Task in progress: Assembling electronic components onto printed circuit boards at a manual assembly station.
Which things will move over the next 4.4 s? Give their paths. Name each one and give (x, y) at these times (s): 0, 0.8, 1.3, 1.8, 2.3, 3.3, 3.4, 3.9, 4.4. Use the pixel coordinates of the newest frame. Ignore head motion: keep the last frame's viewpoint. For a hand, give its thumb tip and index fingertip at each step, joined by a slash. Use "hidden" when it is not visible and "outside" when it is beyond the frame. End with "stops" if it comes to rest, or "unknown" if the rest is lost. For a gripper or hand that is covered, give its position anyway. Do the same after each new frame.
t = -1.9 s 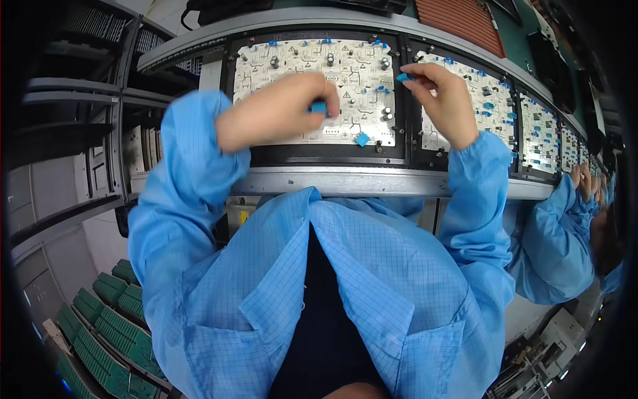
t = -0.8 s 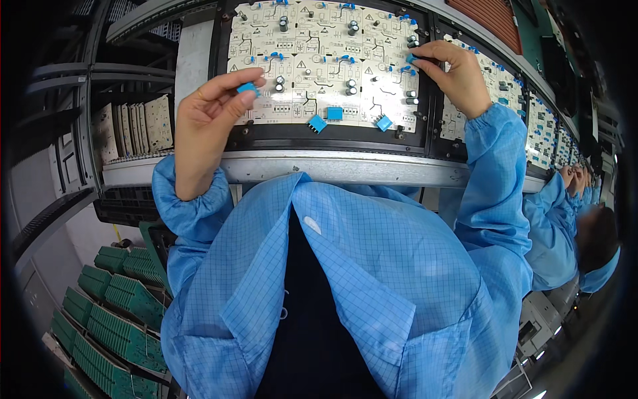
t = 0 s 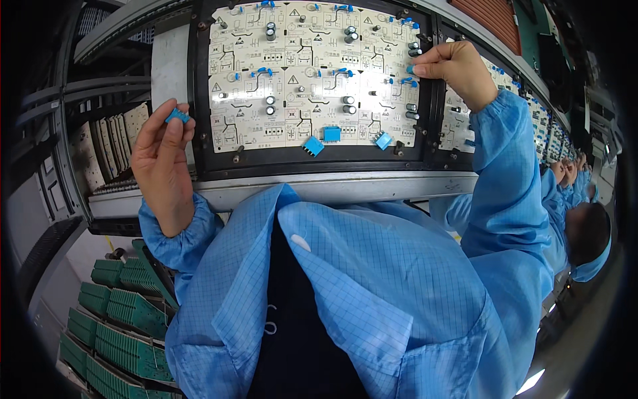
blue terminal block connector: (178, 117) (183, 111) (243, 87) (266, 48) (264, 50) hidden hidden (270, 62) (270, 62)
blue terminal block connector: (384, 141) (384, 141) (376, 150) (463, 165) (466, 163) (444, 98) (405, 68) (344, 50) (351, 53)
blue terminal block connector: (314, 146) (314, 146) (314, 146) (314, 146) (314, 146) (314, 146) (314, 146) (314, 146) (297, 139)
left hand: (174, 124)/(170, 101) (165, 113)/(173, 96) (247, 98)/(244, 63) (252, 46)/(260, 32) (241, 49)/(263, 32) (271, 47)/(257, 38) (247, 51)/(228, 43) (307, 124)/(291, 97) (312, 145)/(300, 126)
right hand: (416, 71)/(413, 63) (419, 73)/(417, 65) (391, 153)/(382, 143) (457, 167)/(453, 157) (463, 167)/(461, 151) (452, 99)/(446, 81) (414, 68)/(406, 48) (353, 45)/(346, 30) (350, 44)/(351, 34)

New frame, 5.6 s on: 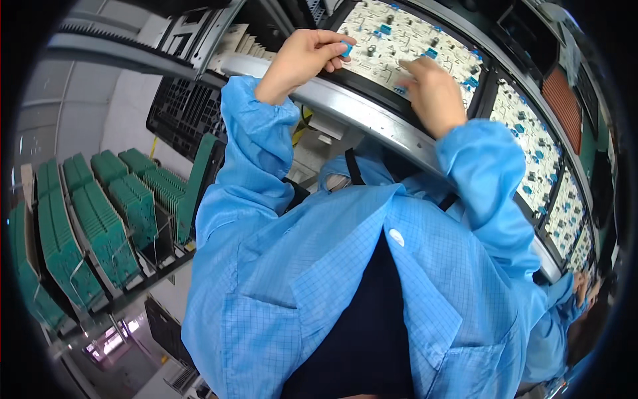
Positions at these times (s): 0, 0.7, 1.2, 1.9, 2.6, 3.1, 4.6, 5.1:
blue terminal block connector: (346, 49) (357, 50) (366, 63) stops
blue terminal block connector: (401, 91) (512, 133) (504, 145) (490, 132) (466, 116) (457, 116) stops
left hand: (345, 46)/(355, 42) (359, 54)/(366, 52) (360, 60)/(369, 54) (366, 62)/(365, 59) (367, 63)/(358, 59) (337, 35)/(336, 33) (304, 42)/(301, 45) (311, 39)/(306, 42)
right hand: (408, 82)/(404, 67) (507, 139)/(501, 125) (503, 147)/(497, 136) (490, 140)/(490, 128) (468, 123)/(471, 113) (463, 121)/(465, 112) (523, 49)/(518, 41) (444, 84)/(441, 72)

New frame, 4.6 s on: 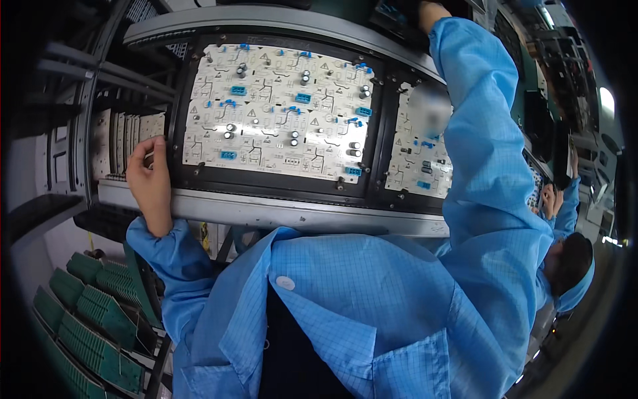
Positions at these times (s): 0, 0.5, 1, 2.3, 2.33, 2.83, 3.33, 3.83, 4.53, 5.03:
blue terminal block connector: hidden (310, 137) (287, 158) stops
small black cylindrical capacitor: hidden hidden hidden hidden hidden hidden hidden hidden (470, 40) (494, 56)
left hand: (159, 141)/(159, 140) (163, 137)/(162, 137) (163, 138)/(162, 135) (156, 152)/(161, 142) (157, 151)/(161, 141) (156, 159)/(155, 143) (155, 159)/(152, 146) (156, 157)/(153, 143) (160, 155)/(157, 145) (156, 143)/(164, 134)
right hand: (419, 20)/(412, 12) (322, 141)/(315, 125) (302, 161)/(292, 151) (428, 86)/(425, 87) (457, 84)/(456, 84) (489, 51)/(489, 47) (490, 48)/(487, 41) (478, 47)/(478, 42) (478, 43)/(477, 39) (494, 59)/(491, 56)

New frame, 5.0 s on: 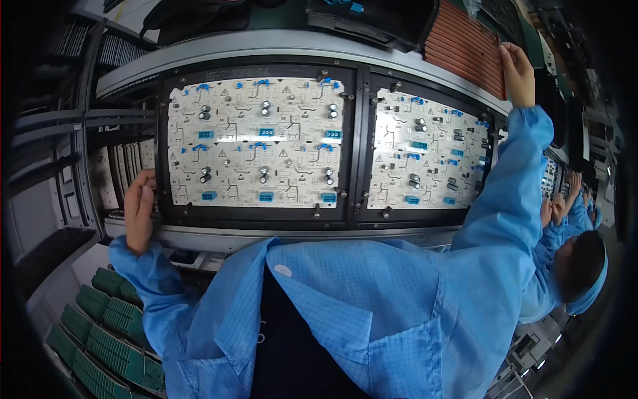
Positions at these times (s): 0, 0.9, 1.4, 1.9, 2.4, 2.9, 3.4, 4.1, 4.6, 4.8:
small black cylindrical capacitor: (500, 45) (315, 95) (317, 96) (314, 96) stops
small black cylindrical capacitor: hidden hidden hidden hidden hidden hidden hidden hidden (470, 70) (336, 197)
left hand: (150, 186)/(157, 171) (131, 103)/(155, 119) (117, 121)/(143, 130) (114, 124)/(139, 135) (115, 128)/(138, 141) (117, 127)/(138, 141) (125, 120)/(142, 131) (116, 117)/(125, 126) (96, 124)/(110, 125) (167, 197)/(187, 189)
right hand: (501, 49)/(497, 46) (315, 96)/(321, 101) (324, 96)/(328, 105) (322, 93)/(323, 104) (313, 98)/(318, 108) (313, 104)/(321, 112) (462, 123)/(459, 117) (488, 57)/(488, 52) (476, 81)/(478, 68) (338, 203)/(340, 178)

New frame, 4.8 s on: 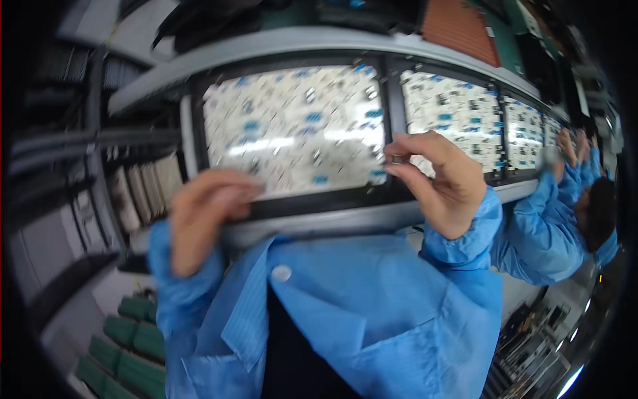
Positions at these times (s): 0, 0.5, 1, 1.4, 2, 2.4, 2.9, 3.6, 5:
small black cylindrical capacitor: (398, 159) (348, 189) (346, 185) (386, 155) (390, 160) (397, 172) (395, 173) (393, 177) (331, 175)
left hand: (220, 187)/(240, 180) (332, 217)/(349, 207) (330, 211)/(343, 203) (224, 145)/(240, 131) (151, 120)/(164, 112) (148, 132)/(163, 123) (141, 138)/(158, 130) (144, 141)/(160, 131) (131, 145)/(140, 143)
right hand: (399, 166)/(401, 140) (349, 230)/(353, 218) (355, 222)/(357, 214) (375, 178)/(379, 168) (365, 145)/(367, 148) (369, 150)/(370, 154) (364, 149)/(367, 154) (360, 153)/(367, 157) (466, 10)/(465, 6)

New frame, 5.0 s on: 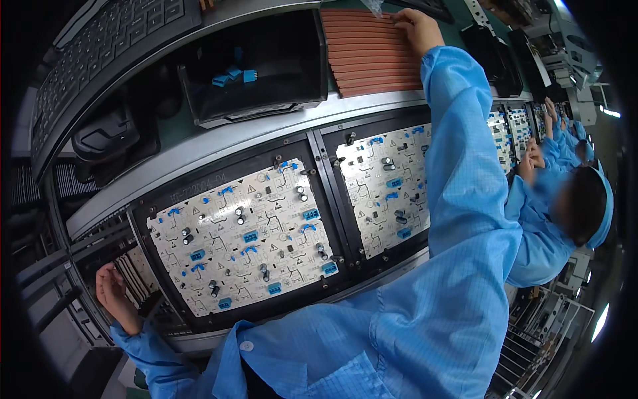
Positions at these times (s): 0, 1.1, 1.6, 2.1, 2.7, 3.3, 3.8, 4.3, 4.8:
small black cylindrical capacitor: hidden (235, 216) (227, 201) stops
left hand: (103, 271)/(110, 265) (144, 258)/(156, 248) (134, 262)/(141, 239) unknown
right hand: (400, 21)/(398, 15) (231, 215)/(239, 213) (227, 200)/(234, 203) (224, 200)/(232, 208) (223, 206)/(237, 209) (233, 219)/(235, 214) (440, 65)/(444, 63) (396, 16)/(394, 12) (418, 39)/(411, 30)

